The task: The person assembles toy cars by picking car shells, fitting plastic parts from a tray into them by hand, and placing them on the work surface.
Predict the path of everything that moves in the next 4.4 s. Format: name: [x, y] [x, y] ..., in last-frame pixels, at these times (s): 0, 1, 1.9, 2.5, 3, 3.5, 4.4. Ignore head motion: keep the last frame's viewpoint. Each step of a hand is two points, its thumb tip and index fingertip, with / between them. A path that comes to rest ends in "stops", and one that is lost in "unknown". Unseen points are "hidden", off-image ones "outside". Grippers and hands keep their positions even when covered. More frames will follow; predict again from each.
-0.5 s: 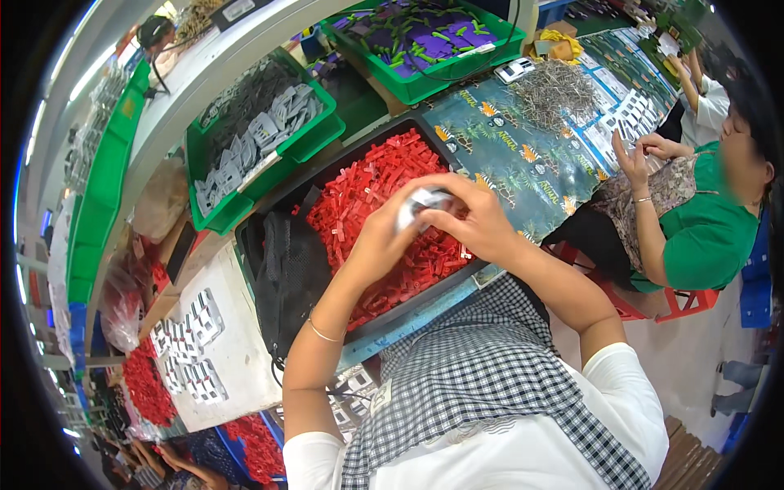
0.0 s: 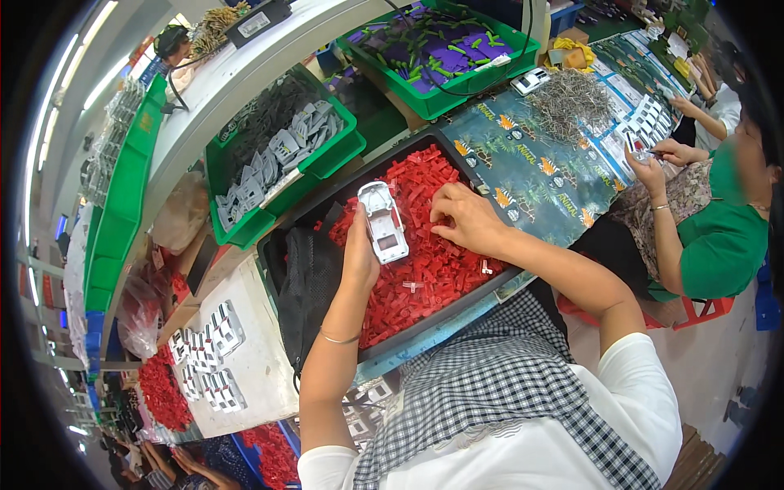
white toy car shell: [383, 222] [391, 227] [390, 229] [392, 233] [385, 225] [250, 267] [227, 326]
left hand: [358, 204]/[384, 199] [370, 209]/[392, 203] [383, 214]/[392, 207] [388, 220]/[393, 213] [384, 218]/[387, 210] [258, 279]/[237, 269] [238, 331]/[219, 328]
right hand: [437, 227]/[438, 218] [397, 221]/[398, 218] [396, 219]/[393, 195] [394, 220]/[388, 196] [388, 217]/[383, 195] [406, 212]/[397, 195] [415, 216]/[411, 210]

